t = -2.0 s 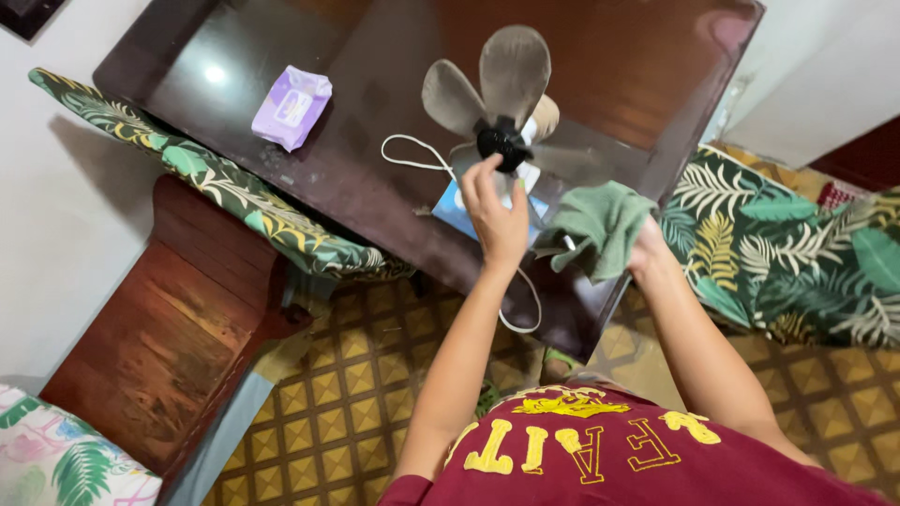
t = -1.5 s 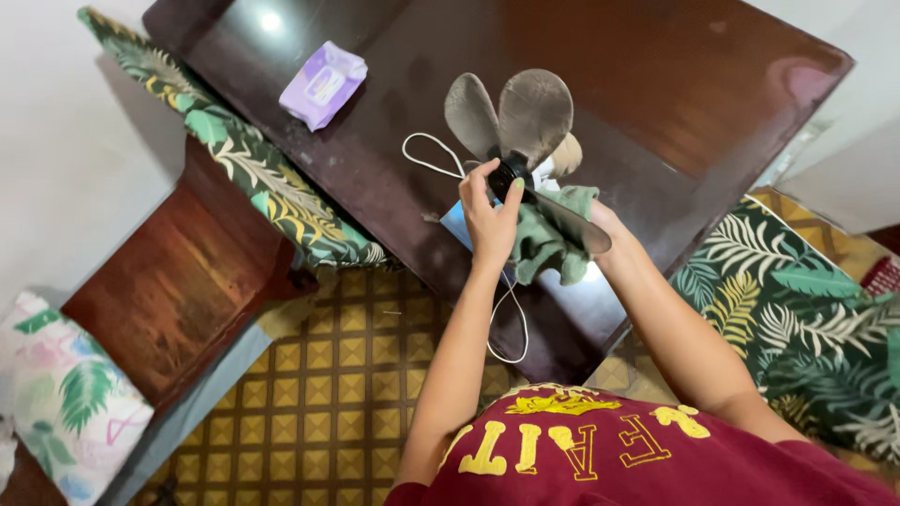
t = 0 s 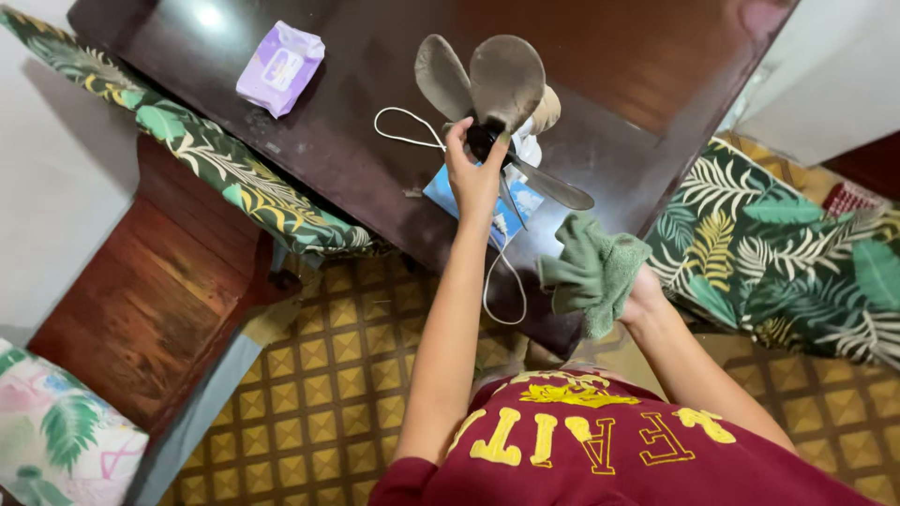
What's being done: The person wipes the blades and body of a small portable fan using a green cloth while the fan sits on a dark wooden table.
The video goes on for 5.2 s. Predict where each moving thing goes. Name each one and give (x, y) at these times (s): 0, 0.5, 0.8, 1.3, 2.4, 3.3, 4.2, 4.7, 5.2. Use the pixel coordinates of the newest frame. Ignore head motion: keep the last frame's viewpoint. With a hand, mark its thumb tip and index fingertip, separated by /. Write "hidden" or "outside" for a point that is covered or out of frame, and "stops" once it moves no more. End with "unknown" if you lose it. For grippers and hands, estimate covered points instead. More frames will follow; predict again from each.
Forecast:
green cloth: (593, 270) (471, 298) (437, 308) (404, 315) (575, 163) (560, 73) (532, 96) (557, 77) (579, 84)
small portable fan: (495, 138) (503, 157) (503, 157) (503, 157) (478, 98) (482, 106) (474, 99) stops
left hand: (502, 141)/(467, 124) (465, 304)/(444, 281) (422, 315)/(416, 308) (350, 336)/(346, 334) (500, 136)/(467, 97) (506, 127)/(469, 99) (509, 140)/(469, 112) (510, 135)/(470, 106) (507, 130)/(468, 101)
right hand: (598, 235)/(576, 246) (487, 269)/(467, 274) (444, 281)/(424, 292) (403, 280)/(384, 294) (570, 171)/(574, 156) (548, 80)/(553, 67) (520, 122)/(527, 94) (540, 91)/(579, 64) (563, 97)/(571, 73)

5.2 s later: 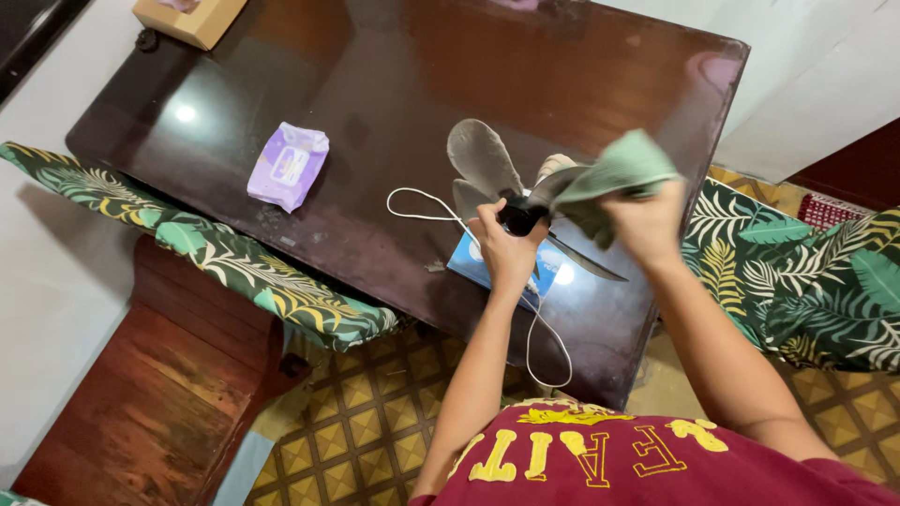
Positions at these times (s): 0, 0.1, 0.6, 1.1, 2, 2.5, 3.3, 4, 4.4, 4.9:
green cloth: (616, 180) (647, 178) (650, 178) (565, 225) (580, 226) (594, 219) (660, 229) (557, 210) (544, 218) (575, 217)
small portable fan: (523, 205) (523, 205) (520, 205) (515, 202) (521, 203) (513, 202) (516, 201) (505, 196) (505, 193) (514, 198)
left hand: (546, 224)/(502, 202) (545, 223)/(500, 201) (541, 228)/(501, 197) (550, 238)/(519, 207) (539, 232)/(511, 198) (531, 225)/(497, 196) (535, 220)/(494, 196) (527, 216)/(487, 196) (528, 217)/(493, 195) (531, 222)/(496, 197)
right hand: (602, 192)/(607, 171) (645, 178)/(668, 158) (686, 191)/(651, 162) (562, 257)/(549, 235) (582, 250)/(594, 252) (595, 231)/(596, 221) (637, 217)/(622, 198) (559, 210)/(560, 197) (559, 210)/(546, 183) (592, 206)/(606, 203)

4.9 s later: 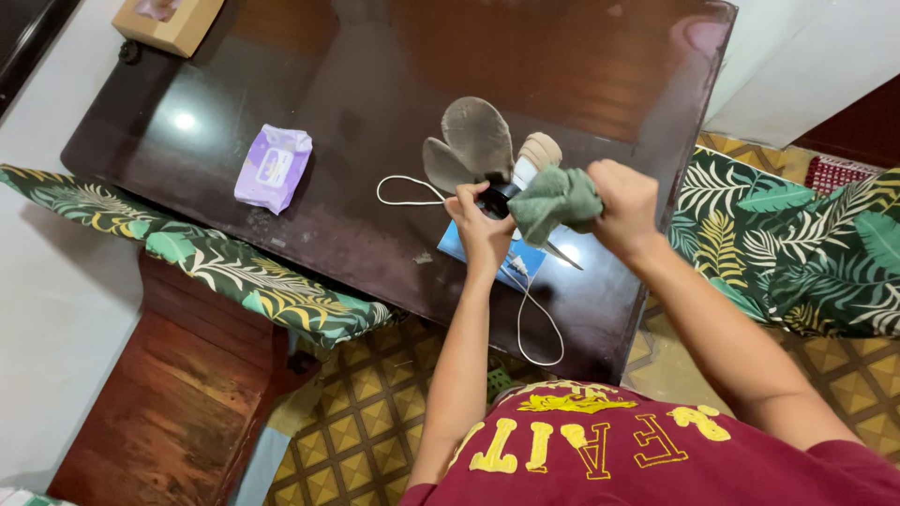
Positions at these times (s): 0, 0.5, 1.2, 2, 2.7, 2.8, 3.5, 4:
green cloth: (557, 202) (576, 221) (598, 200) (599, 200) (576, 220) (577, 220) (577, 229) (567, 219)
right hand: (574, 190)/(587, 186) (588, 211)/(601, 213) (655, 191)/(595, 182) (560, 215)/(565, 217) (533, 229)/(525, 218) (534, 228)/(526, 216) (544, 216)/(543, 226) (523, 236)/(524, 223)

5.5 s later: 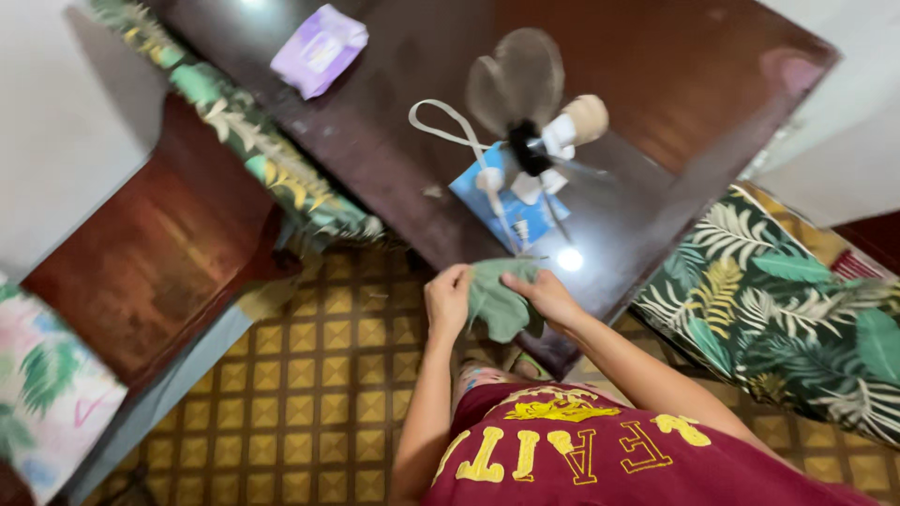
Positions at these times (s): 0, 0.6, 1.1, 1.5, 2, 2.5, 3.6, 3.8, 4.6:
green cloth: (501, 295) (383, 311) (378, 317) (376, 325) (407, 259) (412, 226) (481, 176) (494, 201) (606, 204)
small portable fan: (532, 146) (532, 146) (532, 146) (532, 146) (532, 146) (532, 146) (532, 146) (532, 146) (546, 81)
left hand: (472, 274)/(471, 272) (398, 317)/(394, 283) (342, 325)/(338, 311) (377, 302)/(377, 307) (393, 238)/(400, 235) (392, 202)/(397, 193) (468, 112)/(476, 114) (516, 127)/(525, 130) (562, 169)/(560, 127)
right hand: (505, 277)/(497, 280) (391, 316)/(367, 285) (396, 306)/(395, 305) (418, 290)/(422, 281) (438, 242)/(435, 236) (431, 194)/(422, 174) (519, 176)/(492, 166) (517, 197)/(502, 185) (586, 190)/(602, 181)

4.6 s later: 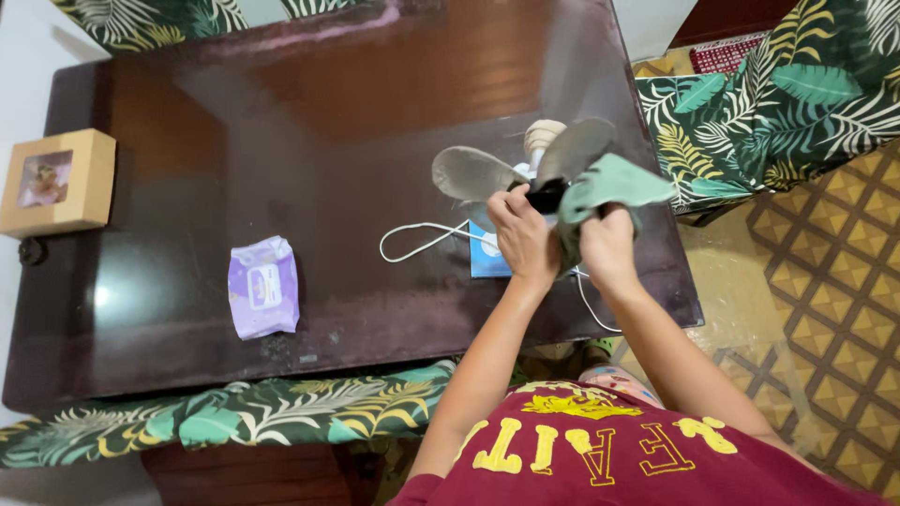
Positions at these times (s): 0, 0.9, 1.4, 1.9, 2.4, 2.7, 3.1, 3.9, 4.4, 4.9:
green cloth: (607, 197) (591, 206) (616, 201) (668, 183) (590, 196) (614, 219) (602, 217) (611, 225) (604, 228) (609, 232)
small portable fan: (540, 186) (534, 192) (534, 190) (532, 191) (526, 181) (527, 181) (525, 180) (526, 185) (513, 185) (512, 186)
left hand: (550, 206)/(520, 183) (551, 209)/(531, 197) (555, 215)/(535, 192) (554, 219)/(535, 200) (547, 210)/(549, 195) (545, 212)/(548, 198) (538, 214)/(545, 192) (568, 222)/(567, 202) (555, 211)/(553, 207) (550, 207)/(547, 201)
right hand: (583, 202)/(584, 184) (594, 187)/(589, 180) (602, 184)/(609, 171) (696, 151)/(701, 136) (592, 210)/(590, 199) (572, 220)/(573, 220) (578, 222)/(577, 214) (621, 222)/(609, 207) (606, 227)/(611, 209) (618, 231)/(622, 220)

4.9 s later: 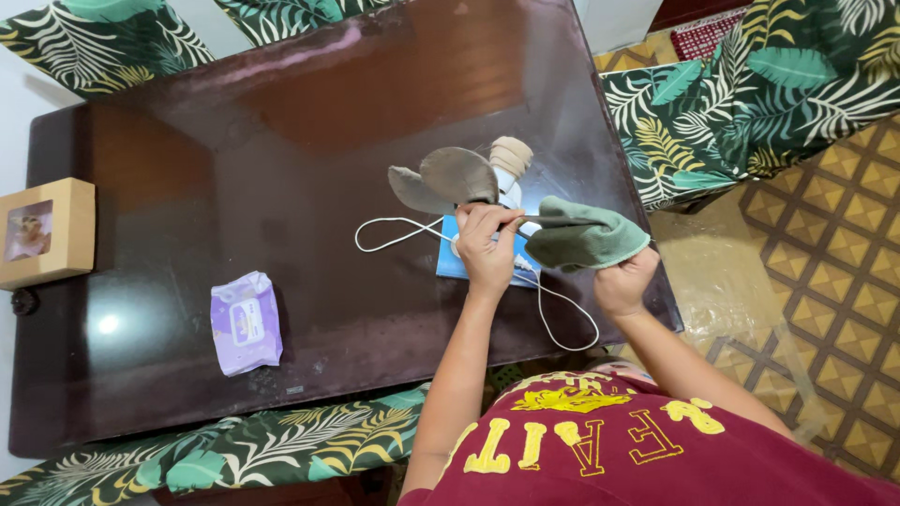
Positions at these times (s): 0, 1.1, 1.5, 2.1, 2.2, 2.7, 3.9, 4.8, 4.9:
green cloth: (585, 236) (738, 311) (818, 368) (854, 371) (856, 375) (796, 347) (535, 224) (549, 232) (551, 236)
small portable fan: (484, 200) (496, 179) (496, 179) (496, 179) (496, 179) (496, 179) (486, 198) stops
left hand: (522, 218)/(519, 213) (725, 307)/(741, 284) (832, 348)/(837, 339) (786, 382)/(795, 320) (826, 393)/(827, 310) (785, 324)/(775, 301) (500, 228)/(478, 207) (503, 235)/(486, 209) (499, 233)/(479, 208)
right hand: (593, 235)/(596, 223) (791, 298)/(747, 271) outside/(835, 328) outside/(873, 357) (893, 362)/(862, 356) (855, 338)/(816, 328) (542, 234)/(549, 223) (536, 244)/(532, 240) (531, 243)/(528, 239)

